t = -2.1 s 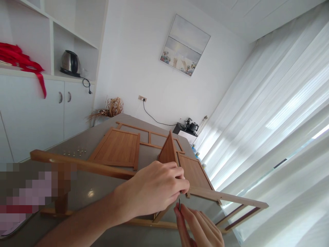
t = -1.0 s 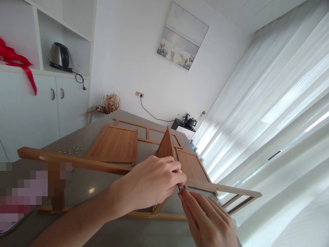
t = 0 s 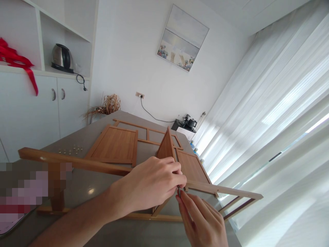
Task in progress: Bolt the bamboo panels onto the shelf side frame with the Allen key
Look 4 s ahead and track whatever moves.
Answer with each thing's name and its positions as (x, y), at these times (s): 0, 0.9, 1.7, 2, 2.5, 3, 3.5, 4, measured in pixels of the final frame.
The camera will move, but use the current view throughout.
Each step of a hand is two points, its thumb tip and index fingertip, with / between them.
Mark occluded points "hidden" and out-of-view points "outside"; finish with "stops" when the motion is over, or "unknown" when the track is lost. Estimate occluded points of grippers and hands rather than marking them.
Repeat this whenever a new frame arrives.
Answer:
left hand: (177, 183)/(179, 189) (176, 183)/(178, 190) (177, 183)/(178, 190) (177, 183)/(179, 183) (175, 182)/(177, 182) (175, 181)/(178, 179) (175, 181)/(182, 175) (176, 181)/(182, 175)
right hand: (183, 200)/(178, 195) (179, 205)/(175, 202) (177, 199)/(174, 201) (177, 204)/(174, 206) (181, 203)/(176, 196) (185, 203)/(180, 194) (176, 201)/(172, 204) (189, 201)/(181, 191)

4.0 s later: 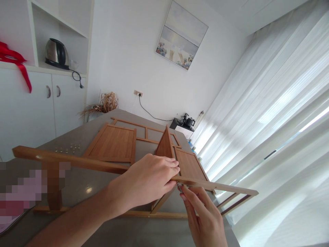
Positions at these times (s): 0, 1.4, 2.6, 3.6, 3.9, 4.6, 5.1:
right hand: (188, 198)/(180, 189) (191, 198)/(181, 189) (186, 199)/(181, 189) (180, 201)/(176, 198) (183, 198)/(178, 192) (177, 197)/(173, 200) (182, 200)/(177, 198)

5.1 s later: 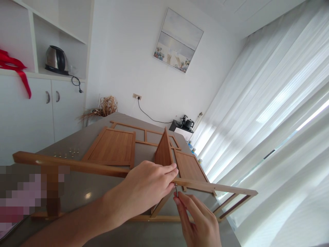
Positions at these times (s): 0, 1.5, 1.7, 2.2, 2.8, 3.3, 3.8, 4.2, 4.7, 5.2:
right hand: (180, 202)/(175, 200) (184, 201)/(179, 195) (186, 199)/(180, 193) (176, 200)/(174, 203) (181, 200)/(176, 198) (188, 202)/(178, 194) (193, 204)/(184, 194) (192, 202)/(183, 193) (195, 202)/(183, 193) (195, 203)/(183, 191)

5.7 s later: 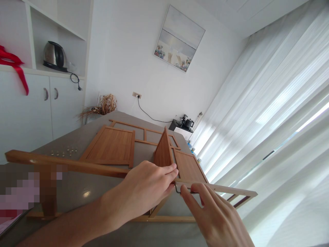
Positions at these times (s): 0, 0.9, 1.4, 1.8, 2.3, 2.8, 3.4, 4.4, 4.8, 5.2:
metal L-shaped Allen key: (179, 192) (177, 195) (175, 195) (175, 195) (173, 199) (178, 198) (178, 195) (179, 194) (180, 193) (175, 195)
right hand: (198, 199)/(185, 193) (177, 206)/(175, 204) (168, 205)/(165, 207) (168, 202)/(163, 204) (168, 206)/(164, 207) (182, 204)/(178, 200) (186, 203)/(181, 197) (198, 205)/(186, 193) (200, 203)/(187, 191) (171, 206)/(169, 203)

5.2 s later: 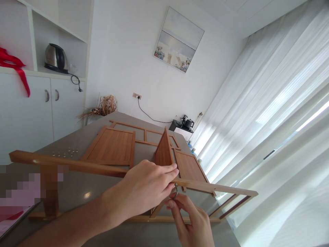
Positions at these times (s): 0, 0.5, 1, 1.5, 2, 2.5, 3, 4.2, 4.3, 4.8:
right hand: (172, 205)/(170, 202) (171, 205)/(168, 203) (183, 201)/(177, 195) (175, 203)/(170, 204) (167, 206)/(161, 212) (177, 202)/(172, 198) (182, 204)/(177, 197) (177, 204)/(171, 206) (177, 203)/(171, 204) (182, 205)/(176, 202)

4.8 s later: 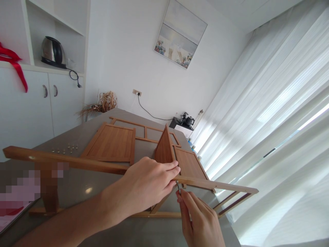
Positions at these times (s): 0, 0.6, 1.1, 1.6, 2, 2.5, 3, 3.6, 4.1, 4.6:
right hand: (183, 201)/(178, 198) (169, 194)/(159, 206) (177, 199)/(174, 209) (179, 197)/(175, 205) (182, 199)/(177, 203) (168, 198)/(160, 207) (180, 199)/(175, 205) (181, 197)/(178, 205) (178, 198)/(175, 208) (168, 198)/(159, 209)

